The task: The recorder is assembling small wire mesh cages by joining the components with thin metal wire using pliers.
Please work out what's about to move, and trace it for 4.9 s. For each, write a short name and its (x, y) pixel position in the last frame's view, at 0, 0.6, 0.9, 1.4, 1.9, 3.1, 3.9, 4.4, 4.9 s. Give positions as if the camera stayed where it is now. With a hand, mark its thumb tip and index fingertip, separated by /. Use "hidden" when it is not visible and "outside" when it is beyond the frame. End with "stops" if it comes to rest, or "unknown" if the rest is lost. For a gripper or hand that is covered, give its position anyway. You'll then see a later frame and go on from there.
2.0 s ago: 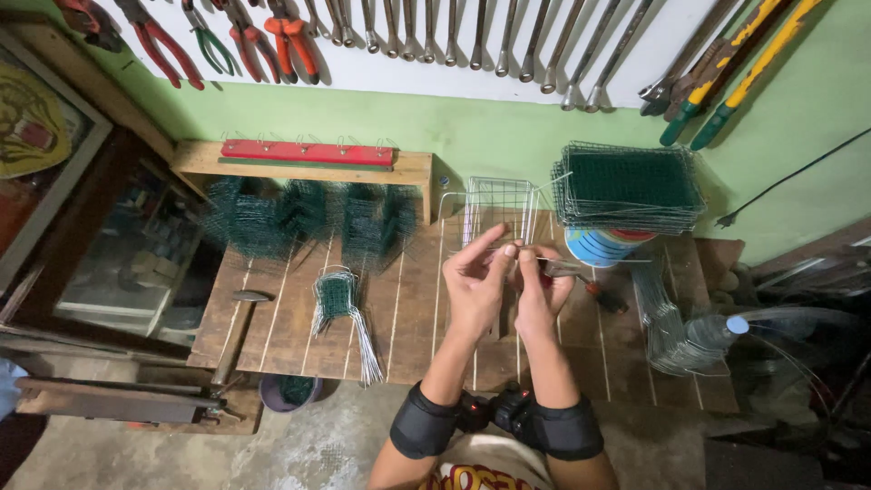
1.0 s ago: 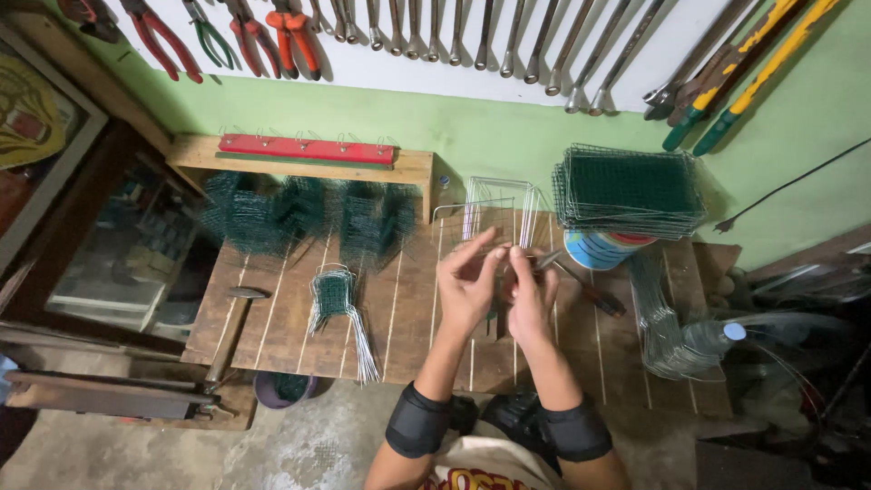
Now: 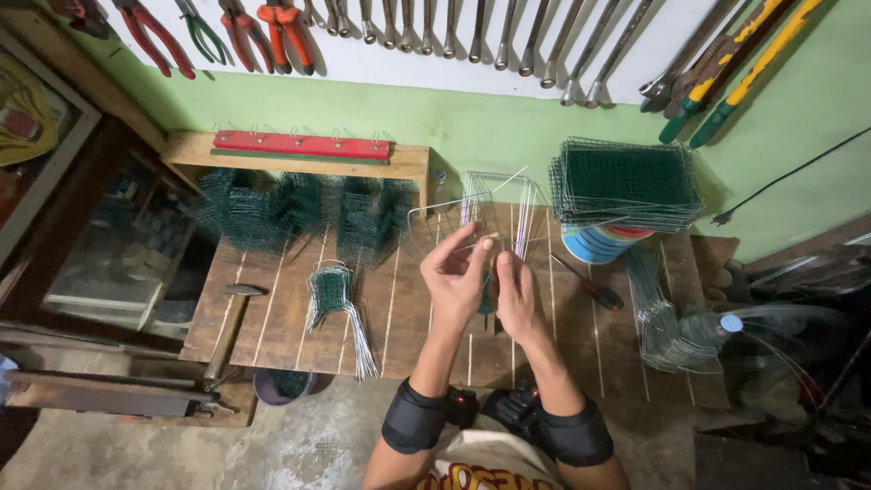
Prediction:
red-handled pliers: (502, 268) (508, 271) (511, 277) (542, 237) (538, 234) (521, 269) (537, 248) (541, 239) (539, 241)
bent wire frame with mesh panel: (459, 227) (473, 239) (475, 241) (476, 219) (480, 219) (462, 227) (474, 220) (484, 220) (482, 222)
left hand: (486, 246)/(475, 224) (485, 256)/(493, 241) (480, 254)/(491, 240) (495, 248)/(482, 216) (496, 248)/(484, 214) (494, 256)/(480, 227) (493, 256)/(483, 221) stops
right hand: (506, 253)/(494, 278) (519, 254)/(509, 276) (514, 255)/(509, 288) (512, 244)/(533, 223) (512, 248)/(531, 221) (509, 258)/(502, 258) (512, 256)/(531, 233) stops

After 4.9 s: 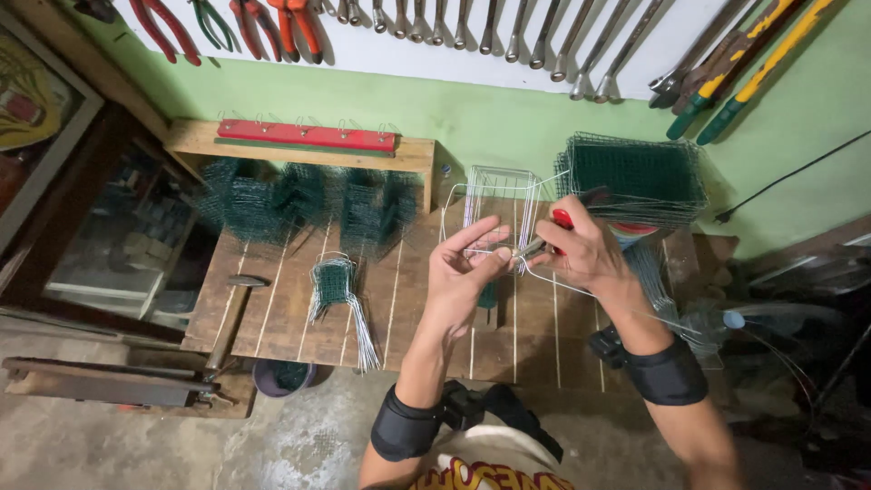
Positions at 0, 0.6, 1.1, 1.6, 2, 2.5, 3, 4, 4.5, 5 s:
red-handled pliers: (547, 238) (547, 246) (541, 263) (527, 274) (509, 273) (524, 271) (547, 264) (557, 258) (550, 271) (541, 278)
bent wire frame with mesh panel: (490, 218) (482, 217) (476, 231) (471, 246) (469, 255) (455, 219) (474, 225) (488, 225) (488, 227) (490, 243)
left hand: (504, 254)/(497, 220) (506, 254)/(492, 219) (509, 262)/(495, 236) (504, 267)/(492, 256) (483, 264)/(485, 260) (487, 241)/(469, 212) (505, 253)/(487, 221) (515, 251)/(503, 223) (512, 252)/(495, 232) (508, 248)/(491, 240)
right hand: (522, 264)/(544, 232) (513, 259)/(541, 247) (524, 260)/(531, 247) (522, 274)/(517, 276) (514, 264)/(505, 293) (503, 263)/(503, 260) (525, 247)/(518, 239) (533, 250)/(534, 242) (526, 256)/(530, 252) (520, 257)/(523, 253)

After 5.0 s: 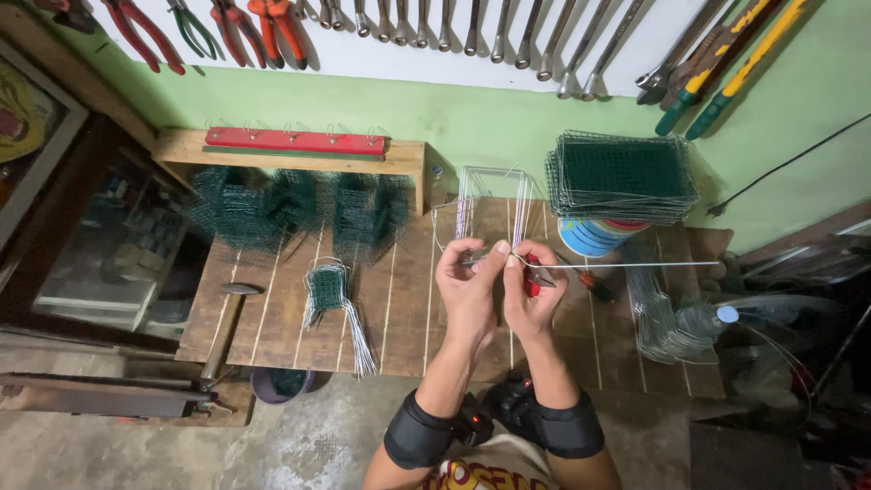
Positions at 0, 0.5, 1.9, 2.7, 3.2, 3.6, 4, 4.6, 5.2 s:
red-handled pliers: (535, 279) (545, 266) (607, 248) (614, 265) (612, 264) (607, 263) (606, 261) (601, 265) (623, 241)
bent wire frame with mesh panel: (483, 245) (481, 228) (563, 194) (566, 218) (569, 217) (571, 218) (570, 220) (584, 230) (584, 222)
left hand: (501, 250)/(483, 242) (500, 247)/(489, 237) (568, 237)/(573, 204) (583, 249)/(581, 213) (589, 242)/(585, 212) (593, 246)/(589, 217) (593, 245)/(589, 218) (588, 254)/(610, 229) (588, 252)/(589, 220)
right hand: (514, 258)/(516, 254) (520, 251)/(524, 248) (612, 223)/(601, 229) (624, 239)/(614, 245) (610, 260)/(598, 253) (607, 256)/(592, 245) (608, 253)/(592, 249) (608, 250)/(596, 280) (603, 250)/(613, 232)

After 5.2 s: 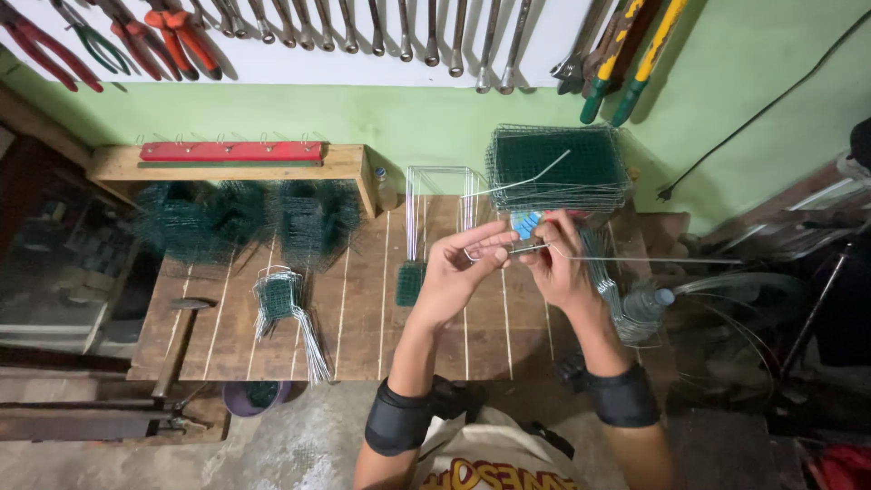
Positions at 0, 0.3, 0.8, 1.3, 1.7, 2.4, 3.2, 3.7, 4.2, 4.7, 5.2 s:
red-handled pliers: (542, 241) (532, 239) (521, 245) (531, 247) (530, 246) (515, 255) (530, 236) (533, 239) (540, 247) (547, 228) (530, 204)
bent wire frame with mesh panel: (501, 225) (496, 230) (483, 225) (492, 227) (494, 228) (491, 227) (496, 221) (489, 218) (480, 210) (509, 247) (478, 184)
left hand: (502, 255)/(504, 223) (499, 260)/(506, 231) (497, 254)/(497, 227) (508, 254)/(506, 232) (509, 253)/(508, 234) (491, 246)/(498, 227) (497, 251)/(499, 220) (504, 246)/(502, 222) (501, 239)/(489, 208) (468, 238)/(464, 234) (459, 220)/(446, 214)
right hand: (520, 252)/(535, 232) (514, 262)/(523, 230) (503, 256)/(502, 240) (519, 249)/(517, 241) (518, 253)/(515, 242) (510, 249)/(503, 256) (509, 259)/(523, 229) (512, 247)/(525, 246) (525, 242)/(523, 235) (526, 226)/(536, 238) (511, 199)/(507, 188)

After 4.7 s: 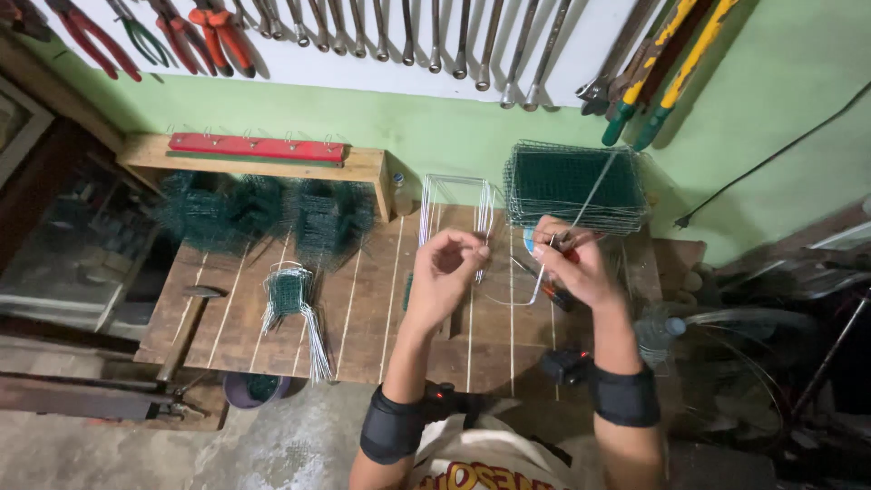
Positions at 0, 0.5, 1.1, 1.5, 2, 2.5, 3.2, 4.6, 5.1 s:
red-handled pliers: (563, 249) (549, 224) (513, 235) (502, 253) (493, 259) (495, 271) (463, 282) (469, 255) (467, 267)
bent wire frame with mesh panel: (524, 265) (497, 200) (463, 201) (456, 213) (445, 216) (445, 232) (442, 228) (443, 236) (444, 237)
left hand: (483, 253)/(479, 249) (476, 235)/(463, 228) (451, 245)/(444, 208) (439, 254)/(433, 219) (436, 251)/(423, 225) (428, 267)/(436, 238) (429, 262)/(429, 232) (428, 272)/(436, 234) (432, 273)/(431, 239)
right hand: (543, 246)/(552, 258) (530, 218)/(526, 207) (492, 225)/(483, 239) (482, 238)/(475, 254) (472, 244)/(463, 257) (474, 253)/(478, 273) (459, 268)/(455, 275) (448, 275)/(463, 248) (451, 277)/(456, 258)

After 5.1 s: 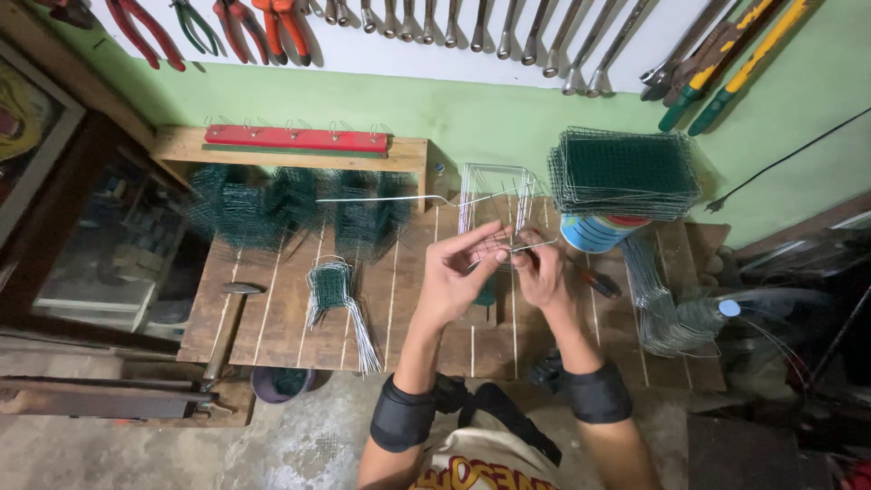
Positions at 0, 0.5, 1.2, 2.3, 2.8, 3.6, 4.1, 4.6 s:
red-handled pliers: (525, 250) (526, 263) (542, 243) (536, 264) (576, 253) (559, 276) (551, 274) (550, 270)
bent wire frame with mesh panel: (506, 220) (506, 219) (520, 229) (511, 222) (522, 225) (532, 234) stops
left hand: (501, 256)/(499, 222) (504, 252)/(502, 222) (509, 263)/(510, 223) (507, 256)/(505, 233) (516, 259)/(516, 230) (528, 271)/(531, 242) (524, 272)/(527, 244) (528, 266)/(531, 246)
right hand: (513, 260)/(509, 241) (520, 258)/(517, 264) (522, 275)/(526, 240) (513, 257)/(521, 240) (557, 244)/(548, 246) (550, 274)/(550, 269) (540, 273)/(539, 257) (537, 268)/(537, 264)

